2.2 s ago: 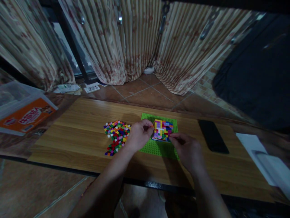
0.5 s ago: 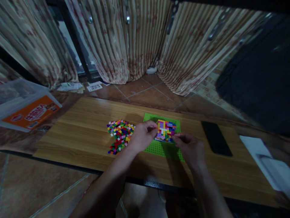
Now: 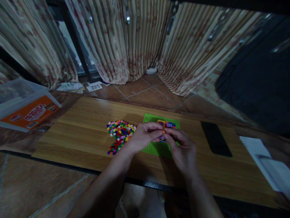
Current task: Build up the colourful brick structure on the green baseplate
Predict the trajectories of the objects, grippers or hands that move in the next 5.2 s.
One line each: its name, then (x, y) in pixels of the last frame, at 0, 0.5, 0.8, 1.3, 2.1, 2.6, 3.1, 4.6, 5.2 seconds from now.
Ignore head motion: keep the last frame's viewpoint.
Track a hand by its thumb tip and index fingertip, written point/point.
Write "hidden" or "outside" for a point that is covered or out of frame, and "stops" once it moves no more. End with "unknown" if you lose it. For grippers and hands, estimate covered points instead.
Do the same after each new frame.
small orange brick: (164, 132) (179, 133) (178, 137) (173, 138) (175, 138) (175, 138) hidden hidden hidden
small purple brick: hidden hidden hidden hidden hidden hidden hidden (135, 142) (144, 138)
left hand: (165, 133)/(165, 130) (161, 129)/(161, 128) (156, 129)/(159, 128) (157, 130)/(159, 129) (157, 131)/(159, 131) (157, 132)/(160, 132) (151, 124)/(152, 123) (138, 117)/(139, 116) (141, 119)/(141, 118)
right hand: (166, 135)/(164, 131) (179, 135)/(177, 134) (179, 139)/(177, 138) (174, 138)/(174, 138) (174, 138)/(176, 136) (174, 138)/(177, 136) (176, 135)/(177, 134) (139, 144)/(133, 142) (146, 141)/(142, 139)

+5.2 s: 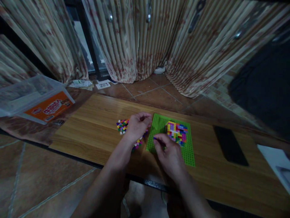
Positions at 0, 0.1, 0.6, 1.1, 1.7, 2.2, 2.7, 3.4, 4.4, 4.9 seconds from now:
small purple brick: (155, 139) (161, 138) (193, 141) (187, 141) (188, 140) (187, 141) (187, 142) (186, 141) hidden hidden
left hand: (152, 118)/(152, 117) (153, 119)/(153, 118) (157, 120)/(157, 121) (159, 122)/(160, 122) (158, 123)/(159, 123) (162, 127)/(163, 126) (172, 136)/(170, 134) (171, 136)/(170, 135) (172, 136)/(170, 133) (145, 113)/(145, 112)
right hand: (156, 141)/(152, 139) (163, 141)/(159, 137) (194, 143)/(191, 139) (188, 141)/(188, 141) (190, 139)/(188, 141) (188, 140)/(187, 140) (188, 142)/(184, 140) (185, 140)/(185, 140) (197, 133)/(195, 134) (151, 141)/(146, 140)

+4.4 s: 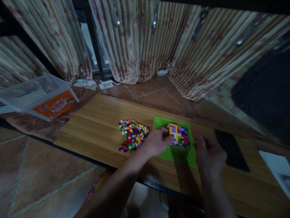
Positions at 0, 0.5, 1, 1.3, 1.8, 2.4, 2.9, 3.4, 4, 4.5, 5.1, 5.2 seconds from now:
small violet brick: hidden hidden (144, 137) (148, 137) (187, 142) (187, 144) (181, 142) (182, 143) (183, 142) (183, 142) hidden hidden
left hand: (172, 137)/(170, 135) (147, 114)/(147, 113) (147, 115)/(147, 114) (150, 117)/(150, 116) (160, 127)/(162, 126) (166, 134)/(168, 133) (167, 134)/(168, 133) (166, 134)/(169, 134) (172, 136)/(171, 138) (172, 137)/(171, 137) (164, 131)/(167, 128) (158, 125)/(162, 123)
right hand: (198, 136)/(195, 137) (152, 142)/(147, 140) (146, 138)/(144, 138) (150, 140)/(147, 139) (188, 144)/(186, 141) (189, 146)/(186, 144) (183, 144)/(181, 142) (184, 144)/(183, 144) (182, 142)/(184, 142) (182, 142)/(184, 142) (168, 141)/(167, 140) (165, 142)/(163, 141)

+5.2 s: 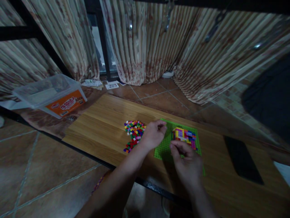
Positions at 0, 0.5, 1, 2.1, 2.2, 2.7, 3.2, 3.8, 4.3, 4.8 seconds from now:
small magenta-purple brick: hidden hidden (152, 136) (194, 150) (192, 149) (189, 148) (192, 148) (193, 149) (193, 149) hidden
left hand: (165, 128)/(168, 125) (155, 119)/(157, 116) (155, 120)/(157, 118) (164, 127)/(166, 127) (164, 127)/(167, 127) (164, 128)/(167, 127) (168, 132)/(171, 131) (179, 141)/(177, 139) (178, 140)/(177, 137) (183, 143)/(177, 132)
right hand: (172, 145)/(170, 144) (157, 140)/(155, 137) (154, 136)/(154, 136) (196, 151)/(193, 149) (195, 150)/(193, 149) (190, 148)/(191, 149) (193, 148)/(193, 148) (192, 148)/(194, 148) (192, 147)/(193, 148) (194, 143)/(193, 142)

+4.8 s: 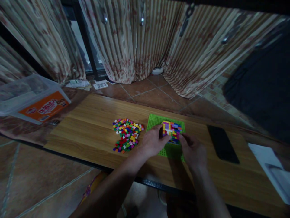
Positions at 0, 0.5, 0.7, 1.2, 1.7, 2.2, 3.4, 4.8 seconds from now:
small pink brick: hidden hidden hidden hidden (160, 125) (166, 132) (168, 135) (170, 137)
left hand: (170, 136)/(164, 126) (157, 131)/(157, 126) (144, 128)/(147, 125) (142, 128)/(145, 131) (158, 128)/(160, 128) (168, 135)/(169, 137) (169, 135)/(171, 136) (172, 139)/(171, 135)
right hand: (180, 135)/(180, 134) (180, 134)/(181, 134) (180, 134)/(181, 134) (180, 134)/(181, 134) (183, 134)/(181, 132) (169, 139)/(166, 135) (168, 138)/(166, 136) (173, 139)/(170, 137)

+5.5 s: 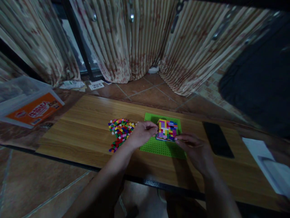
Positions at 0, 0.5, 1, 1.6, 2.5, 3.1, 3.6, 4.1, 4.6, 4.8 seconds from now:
small dark red brick: hidden hidden hidden hidden hidden (124, 150) (141, 141) (182, 136) (177, 138) (176, 138)
left hand: (157, 130)/(159, 131) (157, 130)/(159, 132) (161, 133)/(160, 127) (162, 134)/(163, 132) (131, 111)/(132, 110) (132, 112)/(134, 110) (137, 114)/(138, 112) (144, 117)/(144, 116) (147, 119)/(148, 119) (147, 120)/(147, 119)
right hand: (177, 140)/(176, 138) (174, 139)/(175, 138) (174, 140)/(176, 139) (173, 141)/(175, 139) (131, 154)/(126, 157) (127, 151)/(122, 153) (144, 143)/(139, 142) (184, 138)/(181, 136) (178, 139)/(177, 138) (178, 138)/(177, 139)

